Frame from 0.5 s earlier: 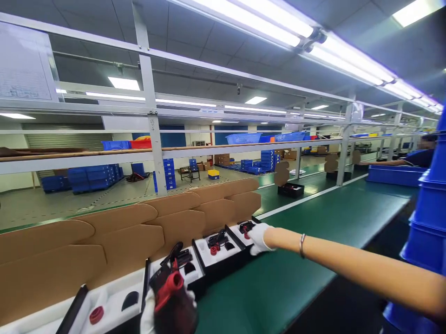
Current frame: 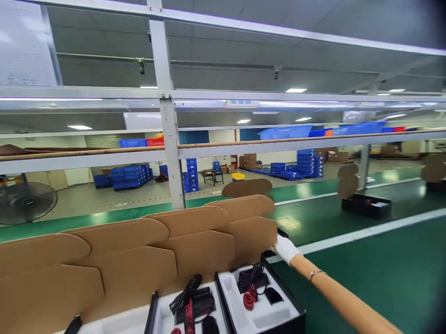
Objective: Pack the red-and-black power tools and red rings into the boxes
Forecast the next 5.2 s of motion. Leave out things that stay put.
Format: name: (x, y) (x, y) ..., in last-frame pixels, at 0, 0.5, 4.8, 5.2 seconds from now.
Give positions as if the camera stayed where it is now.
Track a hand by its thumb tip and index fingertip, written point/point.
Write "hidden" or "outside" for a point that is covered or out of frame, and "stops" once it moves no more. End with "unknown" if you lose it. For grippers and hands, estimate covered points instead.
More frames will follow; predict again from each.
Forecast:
red-and-black power tool: outside outside (210, 306) (208, 307)
black box with open cardboard lid: (268, 243) (353, 228) stops
right hand: (275, 249)/(273, 246) (277, 285)/(270, 300) (204, 279)/(211, 279) (214, 282)/(216, 284)

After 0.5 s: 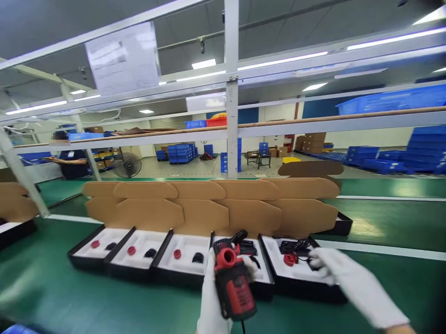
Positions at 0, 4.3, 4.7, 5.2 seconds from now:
red-and-black power tool: (232, 280) (256, 251) (254, 251) (259, 253)
left hand: (214, 252)/(240, 259) (244, 235)/(245, 233) (249, 232)/(248, 235) (253, 261)/(251, 259)
right hand: (327, 250)/(316, 260) (252, 234)/(257, 236) (261, 238)/(261, 241) (258, 236)/(263, 238)

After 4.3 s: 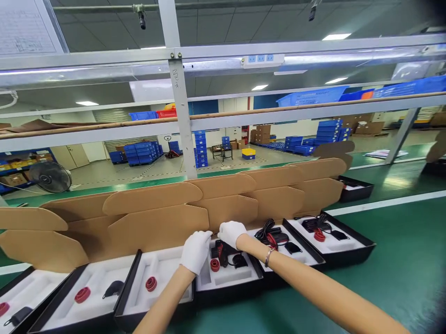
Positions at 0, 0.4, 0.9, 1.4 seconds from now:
left hand: (209, 238)/(210, 235) (215, 233)/(214, 236) (219, 269)/(217, 265) (215, 231)/(212, 233)
right hand: (218, 234)/(223, 234) (226, 236)/(227, 238) (223, 235)/(228, 235) (229, 237)/(230, 238)

